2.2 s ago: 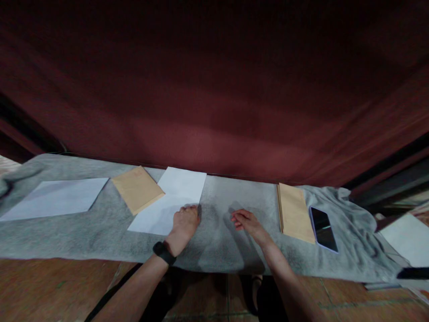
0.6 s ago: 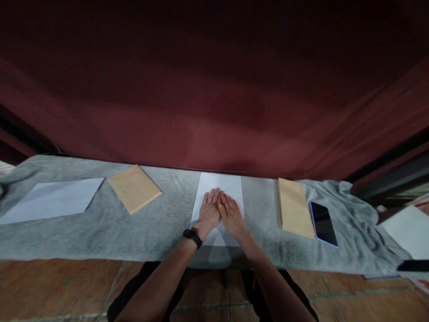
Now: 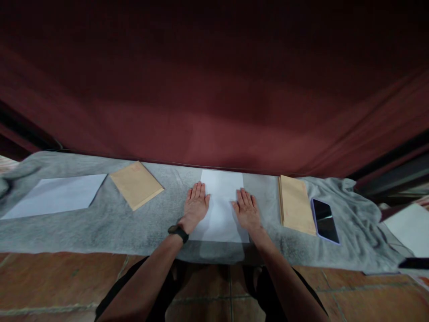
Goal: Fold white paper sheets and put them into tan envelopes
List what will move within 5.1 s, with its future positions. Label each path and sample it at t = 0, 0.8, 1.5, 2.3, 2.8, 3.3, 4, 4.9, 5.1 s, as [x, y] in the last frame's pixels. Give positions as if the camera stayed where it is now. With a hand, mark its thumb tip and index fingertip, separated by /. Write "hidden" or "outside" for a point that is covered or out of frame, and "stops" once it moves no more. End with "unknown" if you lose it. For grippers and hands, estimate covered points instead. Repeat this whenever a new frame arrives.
left hand: [207, 196]/[203, 186] [218, 216]/[214, 200] [199, 213]/[202, 199] [202, 208]/[204, 199] [204, 205]/[204, 193] [219, 203]/[222, 191] [220, 197]/[219, 186] [206, 200]/[201, 188] [216, 202]/[213, 188]
right hand: [234, 204]/[238, 191] [234, 219]/[235, 203] [252, 219]/[241, 208] [249, 207]/[246, 211] [248, 205]/[249, 195] [235, 197]/[233, 189] [226, 196]/[227, 188] [247, 201]/[253, 192] [241, 201]/[243, 191]

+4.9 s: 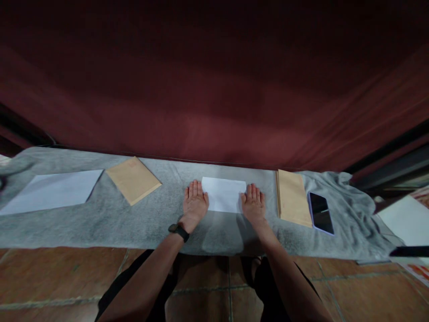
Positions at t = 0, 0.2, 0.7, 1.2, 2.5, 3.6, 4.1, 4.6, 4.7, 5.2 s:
white paper sheet: [223, 195] [224, 195] [223, 194] [223, 194] [224, 194] [226, 190] [231, 186] [220, 198] stops
left hand: [204, 194]/[199, 183] [214, 196]/[211, 182] [220, 202]/[220, 189] [218, 203]/[213, 189] [217, 191]/[216, 180] [211, 186]/[210, 176] [221, 195]/[219, 186] [204, 193]/[201, 178] [206, 189]/[201, 175] [221, 197]/[216, 185]
right hand: [245, 195]/[250, 186] [239, 195]/[241, 185] [225, 201]/[228, 190] [236, 203]/[243, 190] [229, 192]/[233, 182] [223, 203]/[223, 189] [243, 188]/[237, 186] [239, 191]/[237, 185] [228, 195]/[227, 187] [224, 198]/[225, 186]

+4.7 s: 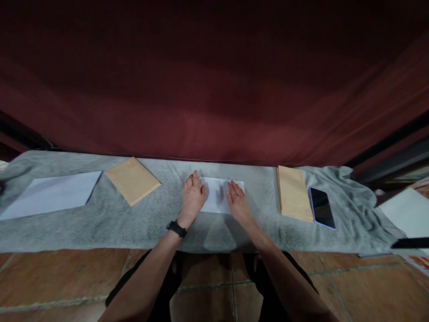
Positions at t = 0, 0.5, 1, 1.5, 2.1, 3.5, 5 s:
white paper sheet: [219, 196] [220, 196] [221, 196] [221, 195] [238, 166] [223, 197] [224, 198]
left hand: [205, 188]/[200, 174] [221, 195]/[216, 183] [213, 194]/[203, 183] [213, 194]/[201, 182] [199, 176]/[200, 165] [212, 211]/[215, 208] [223, 204]/[226, 191]
right hand: [228, 193]/[227, 185] [224, 196]/[225, 184] [235, 196]/[241, 185] [238, 196]/[239, 196] [247, 193]/[241, 191] [232, 211]/[229, 210] [223, 201]/[225, 191]

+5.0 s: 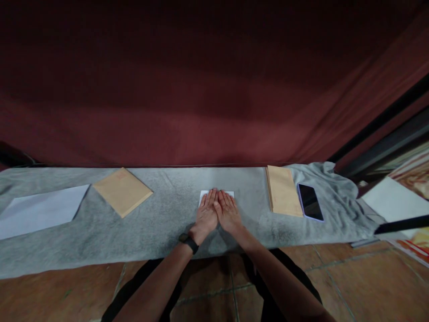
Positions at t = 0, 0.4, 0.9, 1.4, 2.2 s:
left hand: [217, 207]/[219, 194] [213, 206]/[208, 193] [205, 206]/[200, 193] [222, 218]/[224, 203] [222, 223]/[214, 204]
right hand: [216, 205]/[218, 194] [223, 206]/[228, 193] [231, 205]/[233, 193] [214, 210]/[217, 198] [226, 217]/[229, 200]

